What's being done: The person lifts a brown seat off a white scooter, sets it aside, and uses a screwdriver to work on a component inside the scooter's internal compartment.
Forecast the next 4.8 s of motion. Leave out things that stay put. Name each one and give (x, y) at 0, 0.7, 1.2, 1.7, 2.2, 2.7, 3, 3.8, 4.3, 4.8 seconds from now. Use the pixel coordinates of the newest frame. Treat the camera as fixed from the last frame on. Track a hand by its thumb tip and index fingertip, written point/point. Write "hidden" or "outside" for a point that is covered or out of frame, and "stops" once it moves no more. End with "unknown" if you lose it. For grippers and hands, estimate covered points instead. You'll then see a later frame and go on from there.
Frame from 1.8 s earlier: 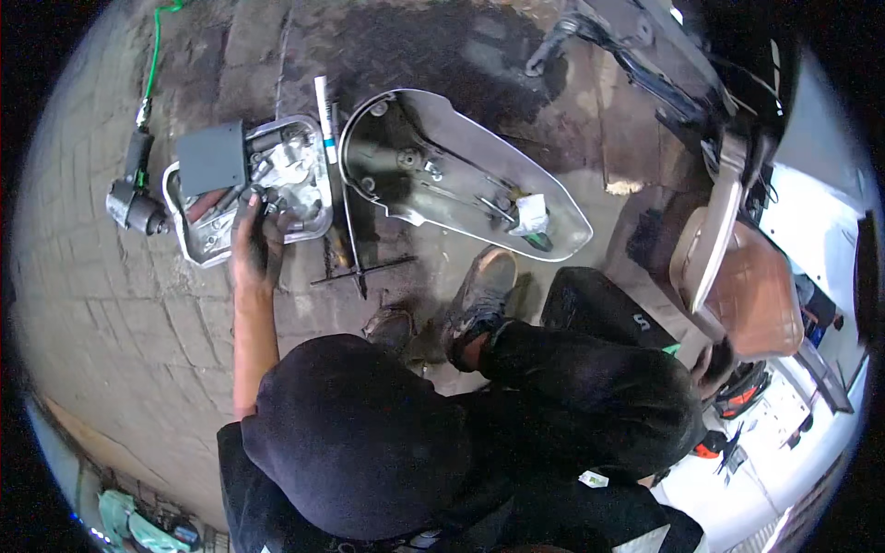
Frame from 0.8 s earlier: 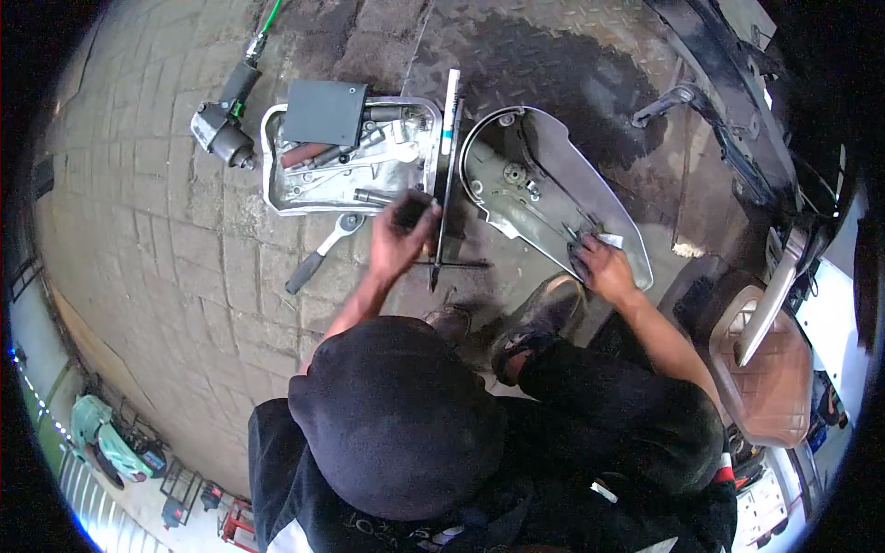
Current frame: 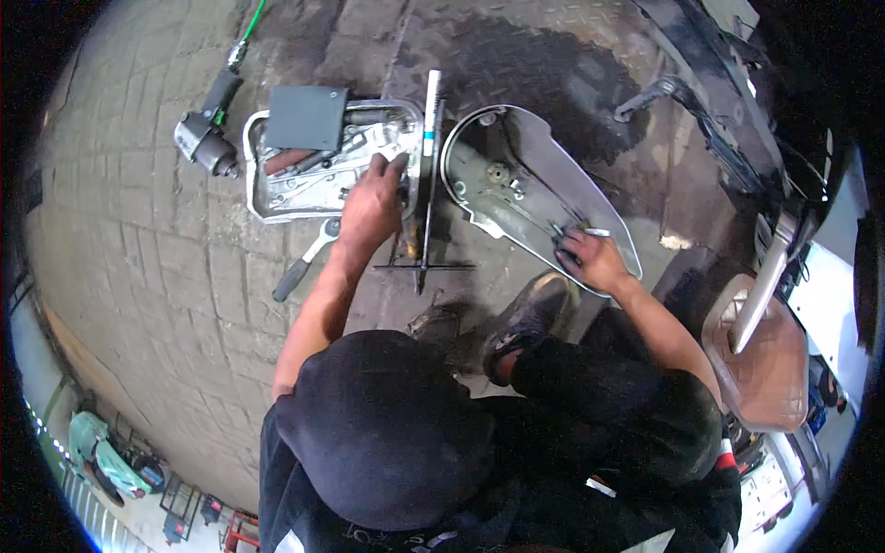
right hand: (562, 257)/(564, 245) (565, 263)/(564, 245) (691, 329)/(695, 319) (705, 444)/(699, 435) (758, 466)/(746, 461) (766, 439)/(760, 415) (761, 436)/(768, 411) (664, 501)/(668, 494) (643, 532)/(633, 545) (669, 536)/outside

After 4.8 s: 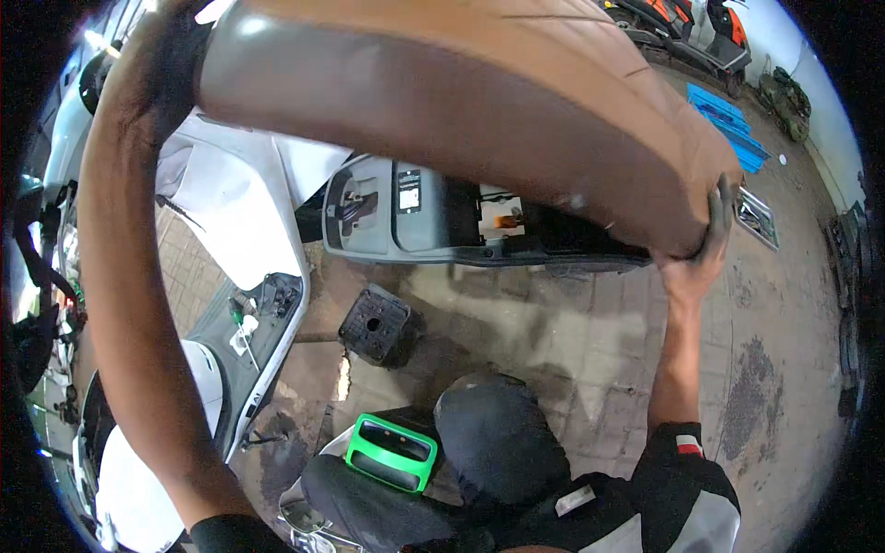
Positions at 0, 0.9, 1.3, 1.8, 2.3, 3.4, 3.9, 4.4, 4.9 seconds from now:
left hand: outside (437, 259)/(407, 252) (413, 311)/(375, 287) (401, 313)/(374, 305) (321, 385)/(314, 367) unknown
right hand: (648, 231)/(715, 188) (702, 129)/(720, 100) (824, 133)/(830, 139) unknown

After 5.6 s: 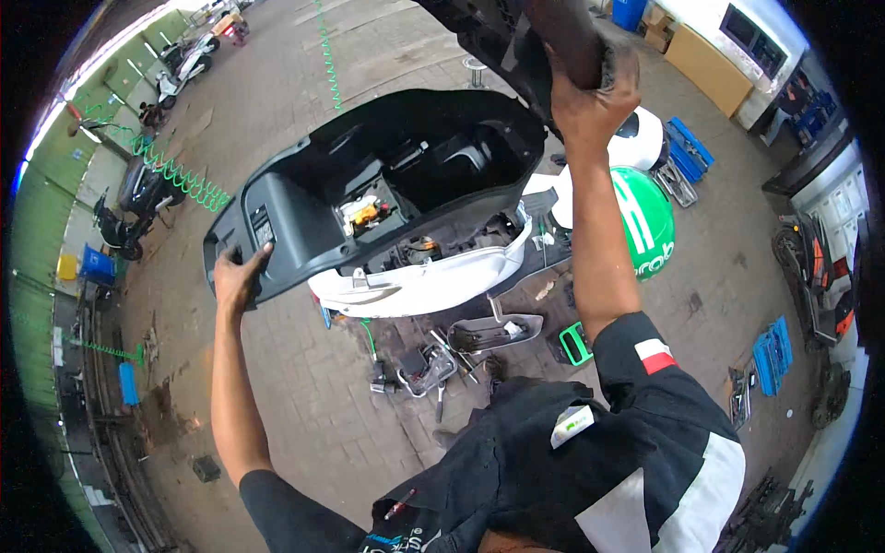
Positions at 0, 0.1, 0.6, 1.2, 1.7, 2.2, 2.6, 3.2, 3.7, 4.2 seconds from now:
left hand: (265, 246)/(234, 248) (285, 241)/(261, 247) (335, 249)/(307, 253) (332, 262)/(302, 267) (353, 251)/(319, 252) (369, 260)/(340, 252) (372, 262)/(346, 247) (351, 260)/(328, 253) stops
right hand: (550, 42)/(585, 31) (556, 60)/(586, 45) (529, 140)/(553, 119) (529, 121)/(549, 101) (542, 155)/(564, 140) (550, 163)/(566, 157) (552, 175)/(572, 166) (589, 163)/(604, 165) (534, 272)/(553, 267) (530, 294)/(538, 291)

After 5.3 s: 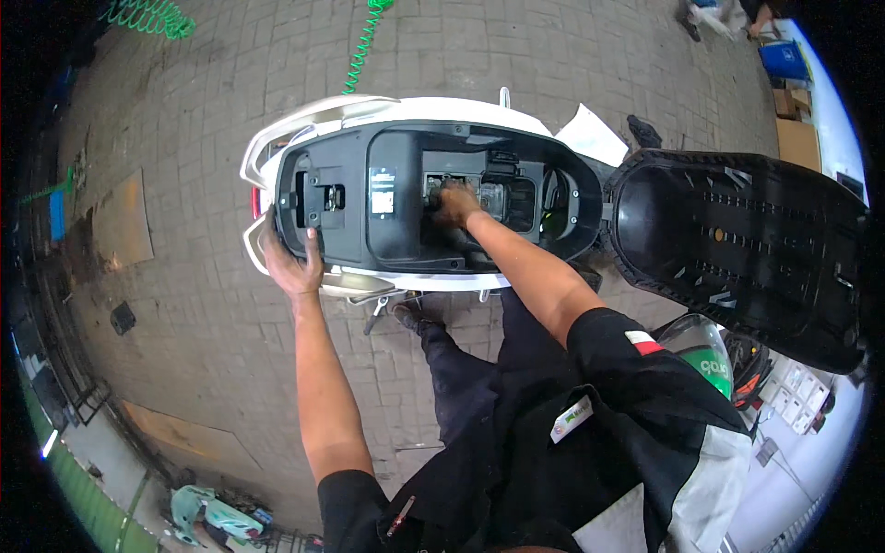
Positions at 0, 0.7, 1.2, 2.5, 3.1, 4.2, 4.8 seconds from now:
left hand: (313, 227)/(271, 209) (323, 221)/(280, 202) (313, 223)/(273, 205) (283, 213)/(236, 195) (374, 186)/(326, 146) (412, 219)/(413, 170) (408, 205)/(413, 167)
right hand: (436, 218)/(434, 197) (446, 203)/(460, 186) (532, 221)/(533, 215) (592, 239)/(580, 233) (592, 278)/(581, 275) (564, 164)/(571, 157) (547, 168)/(563, 157)

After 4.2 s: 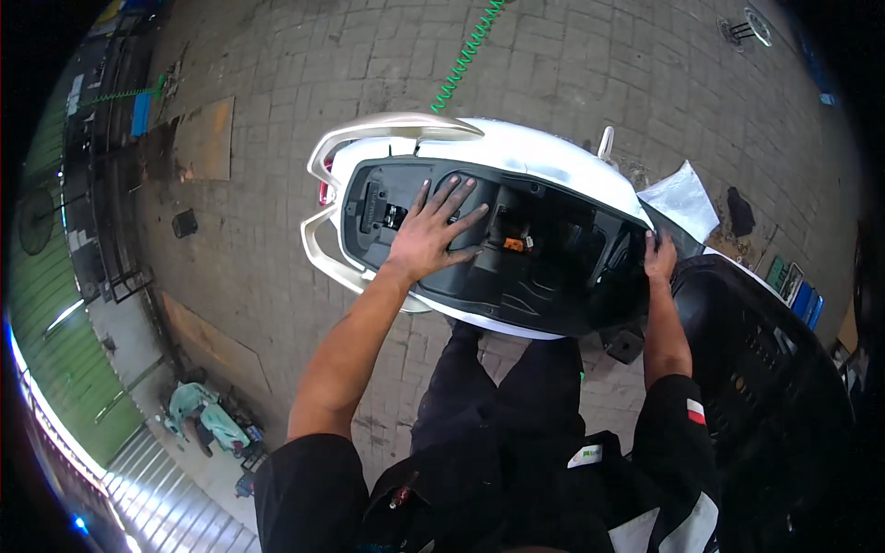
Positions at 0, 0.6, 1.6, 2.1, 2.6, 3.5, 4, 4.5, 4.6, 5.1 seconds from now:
left hand: (474, 252)/(489, 206) (475, 237)/(489, 205) (506, 210)/(510, 209) (505, 202)/(511, 195) (512, 221)/(515, 212) (485, 232)/(496, 220) (486, 245)/(498, 232) (499, 236)/(506, 222) (492, 230)/(503, 218) (490, 225)/(502, 215)
right hand: (646, 229)/(657, 223) (625, 234)/(645, 228) (523, 248)/(528, 239) (516, 255)/(508, 244) (524, 249)/(527, 220) (513, 249)/(516, 229) (512, 251)/(517, 233) (528, 250)/(521, 234) (536, 249)/(521, 228) (521, 249)/(522, 225)

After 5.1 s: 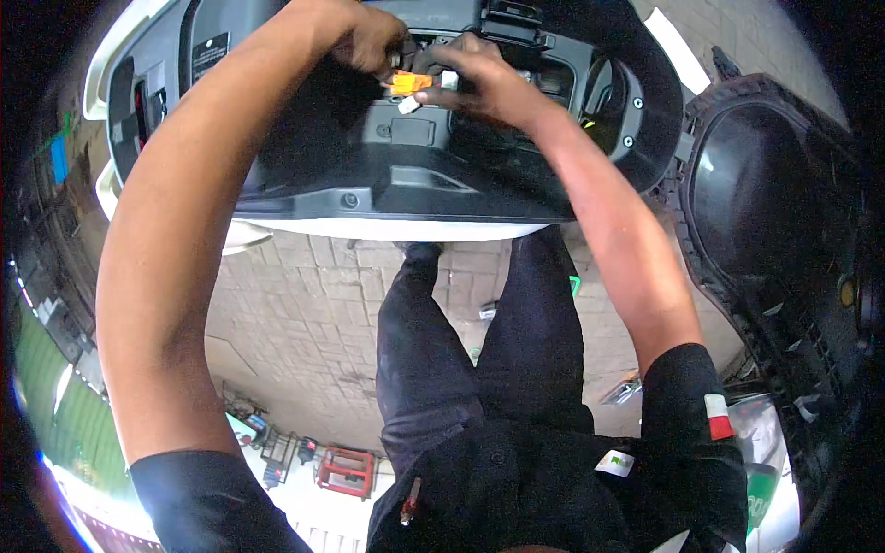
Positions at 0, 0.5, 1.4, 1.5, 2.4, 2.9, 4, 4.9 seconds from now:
left hand: (370, 82)/(391, 67) (357, 84)/(387, 76) (365, 102)/(388, 81) (368, 102)/(391, 81) (358, 94)/(386, 81) (371, 107)/(389, 83) (369, 107)/(380, 88) (365, 103)/(379, 89)
right hand: (427, 101)/(419, 64) (395, 99)/(410, 68) (410, 105)/(423, 86) (413, 104)/(425, 85) (417, 100)/(423, 85) (398, 98)/(424, 71) (392, 99)/(416, 87) (404, 98)/(417, 84)

